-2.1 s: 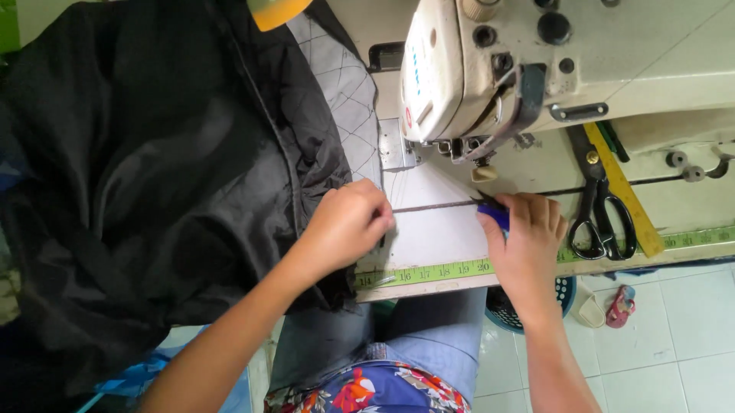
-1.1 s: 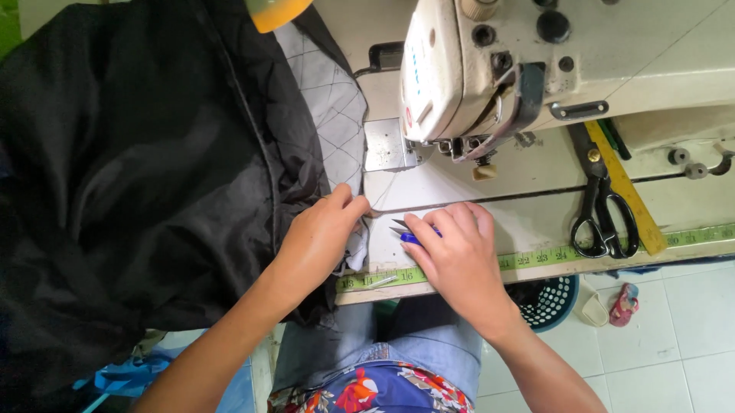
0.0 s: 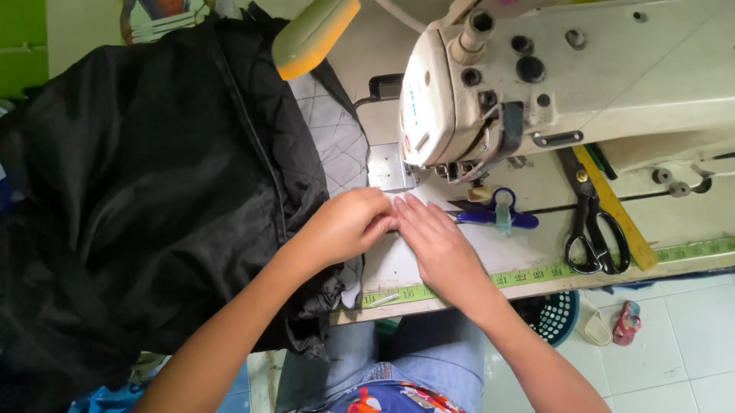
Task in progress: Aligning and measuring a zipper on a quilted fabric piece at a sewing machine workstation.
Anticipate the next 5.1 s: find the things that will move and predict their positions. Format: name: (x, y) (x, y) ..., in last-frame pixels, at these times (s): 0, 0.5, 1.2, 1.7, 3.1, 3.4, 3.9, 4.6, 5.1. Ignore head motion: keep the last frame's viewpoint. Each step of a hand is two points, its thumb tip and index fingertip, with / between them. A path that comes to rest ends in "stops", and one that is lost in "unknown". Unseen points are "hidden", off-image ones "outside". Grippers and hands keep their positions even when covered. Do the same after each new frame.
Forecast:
black jacket with quilted lining: (172, 201) (158, 235) (144, 308) (146, 281) (171, 240) (175, 234) (163, 255) (176, 254) (193, 257)
dark gray zipper: (335, 89) (324, 114) (371, 292) (358, 254) (371, 237) (374, 235) (371, 255) (381, 260) (387, 267)
left hand: (392, 222)/(393, 217) (331, 230)/(329, 218) (269, 327)/(273, 313) (314, 335)/(313, 314) (354, 276)/(354, 256) (353, 280)/(357, 262) (343, 316)/(349, 290) (350, 303)/(359, 283) (373, 223)/(374, 226)
right hand: (414, 236)/(391, 213) (432, 219)/(428, 208) (375, 351)/(380, 350) (367, 294)/(376, 270) (419, 270)/(424, 280) (511, 314)/(508, 320) (393, 226)/(394, 224) (435, 236)/(438, 244) (468, 216)/(493, 207)

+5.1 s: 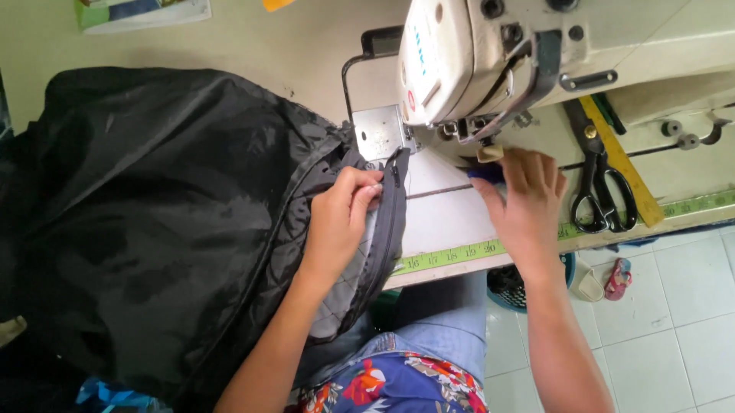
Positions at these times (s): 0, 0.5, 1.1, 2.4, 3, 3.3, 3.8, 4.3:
black jacket with quilted lining: (178, 229) (168, 225) (174, 235) (174, 240) (171, 234) (134, 248) (136, 247) (139, 259)
blue thread snips: (485, 172) (403, 200) (410, 199) (483, 206) stops
dark gray zipper: (389, 229) (379, 239) (388, 240) (389, 229) (385, 229) (374, 247) (380, 242) (380, 236)
left hand: (372, 184)/(373, 187) (368, 185)/(368, 190) (371, 192)/(371, 199) (459, 292)/(474, 279) (356, 164)/(368, 159) (361, 180)/(359, 187) (359, 189)/(365, 176) (380, 278)/(367, 252)
right hand: (472, 172)/(498, 161) (393, 210)/(406, 185) (399, 210)/(413, 190) (477, 289)/(467, 268) (475, 249)/(469, 225) (384, 199)/(405, 146) (410, 202)/(414, 182) (405, 196)/(416, 186)

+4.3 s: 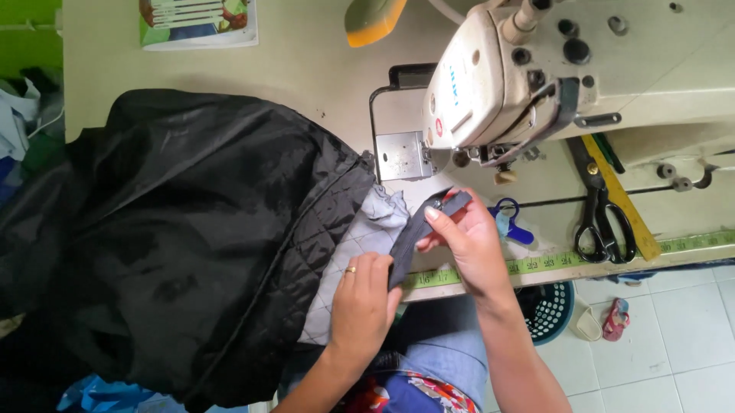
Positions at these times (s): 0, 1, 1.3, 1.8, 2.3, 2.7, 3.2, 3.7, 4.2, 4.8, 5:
black jacket with quilted lining: (189, 247) (201, 246) (202, 244) (195, 239) (199, 240) (196, 239) (197, 239) (193, 238) (193, 222) stops
dark gray zipper: (404, 247) (383, 227) (381, 226) (376, 227) (377, 227) (373, 225) (375, 225) (405, 259) (388, 229) (401, 236) (405, 237)
left hand: (398, 289)/(389, 262) (362, 261)/(372, 261) (359, 261)/(369, 260) (353, 263)/(365, 258) (356, 262)/(367, 257) (348, 259)/(360, 251) (356, 264)/(362, 259) (412, 203)/(420, 196) (402, 185)/(395, 187) (410, 187)/(393, 194) (413, 190)/(399, 196)
right hand: (430, 211)/(440, 204) (422, 211)/(415, 202) (411, 203)/(405, 193) (400, 202)/(414, 215) (393, 235)/(404, 227) (469, 213)/(466, 225) (605, 272)/(637, 270) (430, 206)/(421, 182) (419, 227)/(418, 217) (429, 280)/(429, 259) (440, 265)/(441, 245)

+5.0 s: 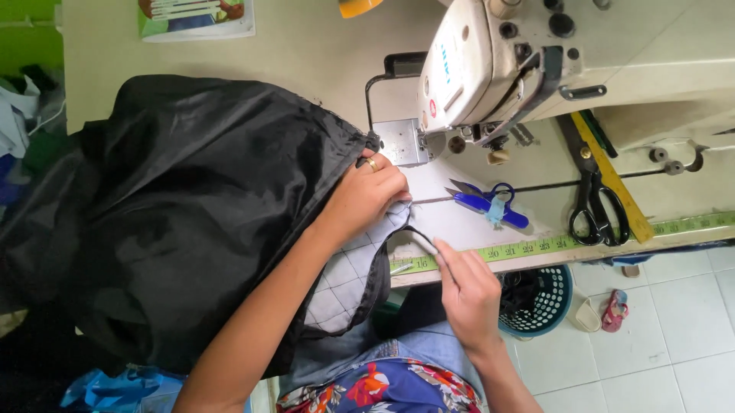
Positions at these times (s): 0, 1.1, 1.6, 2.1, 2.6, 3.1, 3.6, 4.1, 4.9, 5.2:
black jacket with quilted lining: (195, 224) (197, 228) (201, 228) (200, 218) (197, 207) (201, 205) stops
dark gray zipper: (402, 232) (390, 243) (388, 242) (381, 243) (380, 240) (375, 249) (378, 248) (378, 250) (391, 241) (391, 241)
metal razor blade: (523, 134) (523, 134) (523, 134) (456, 173) (385, 214) (380, 211) (382, 211) (383, 212) (393, 206) (393, 209)
left hand: (409, 186)/(395, 192) (376, 227)/(380, 225) (374, 245)/(373, 247) (358, 245)/(364, 238) (373, 241)/(377, 235) (383, 245)/(388, 235) stops
right hand: (436, 259)/(437, 239) (388, 274)/(381, 257) (450, 225)/(438, 221) (505, 138)/(519, 114) (403, 233)/(399, 226) (401, 237)/(398, 231) (402, 239)/(399, 231) (399, 239)/(399, 232) (411, 229)/(410, 226) (410, 231)/(408, 230)

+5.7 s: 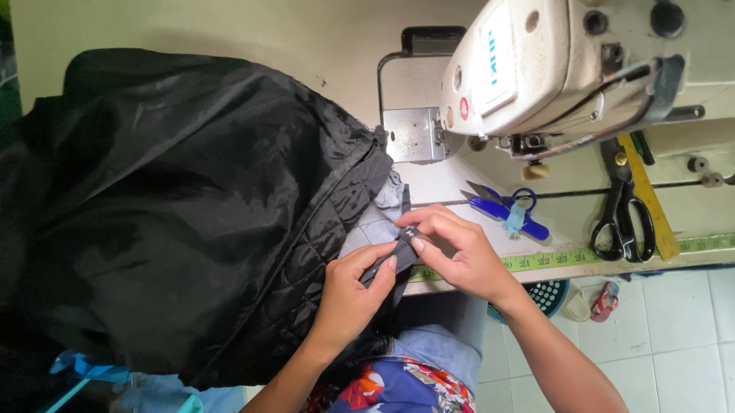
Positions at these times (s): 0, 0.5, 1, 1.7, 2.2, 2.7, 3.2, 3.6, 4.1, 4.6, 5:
black jacket with quilted lining: (184, 210) (181, 209) (186, 210) (186, 215) (196, 219) (192, 223) (179, 230) (199, 191) (227, 152) (232, 159) (234, 186)
dark gray zipper: (399, 255) (397, 254) (401, 261) (395, 277) (400, 282) (382, 302) (392, 285) (405, 270) (422, 225) (435, 209) (441, 210)
metal razor blade: (411, 233) (410, 233) (421, 232) (462, 211) (402, 235) (400, 254) (386, 207) (411, 224) (438, 205) (466, 222) (512, 198)
left hand: (393, 259)/(401, 245) (390, 262)/(398, 249) (388, 271)/(396, 260) (370, 285)/(384, 280) (379, 300)/(389, 286) (349, 320)/(360, 303) (362, 305)/(378, 288) (419, 199)/(432, 174) (431, 141)/(448, 111) (416, 206)/(432, 176) (427, 268)/(441, 242)
right hand: (418, 241)/(426, 249) (414, 240)/(419, 248) (423, 244)/(430, 252) (460, 227)/(454, 228) (409, 246)/(414, 257) (404, 266)/(409, 273) (390, 227)/(398, 238) (417, 231)/(420, 230) (444, 199)/(449, 200) (486, 220)/(486, 221) (503, 221)/(505, 223)

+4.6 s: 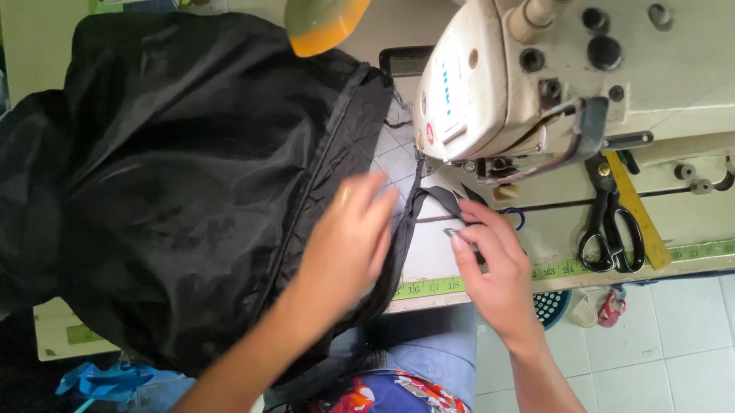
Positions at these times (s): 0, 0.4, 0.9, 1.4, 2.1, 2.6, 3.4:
black jacket with quilted lining: (201, 184) (202, 210) (204, 194) (206, 193) (205, 187) (200, 196) (200, 225)
dark gray zipper: (408, 224) (413, 225) (411, 230) (415, 226) (412, 232) (402, 333) (381, 311)
metal razor blade: (450, 233) (496, 208) (552, 176) stops
left hand: (388, 222)/(401, 193) (398, 283)/(411, 258) (395, 198)/(412, 176) (399, 200)/(412, 186) (398, 200)/(414, 188) (390, 206)/(414, 198) (385, 265)/(412, 242)
right hand: (457, 234)/(459, 235) (476, 234)/(479, 235) (452, 191)/(451, 162) (474, 193)/(453, 174) (442, 256)/(458, 263) outside (405, 294)/(413, 296)

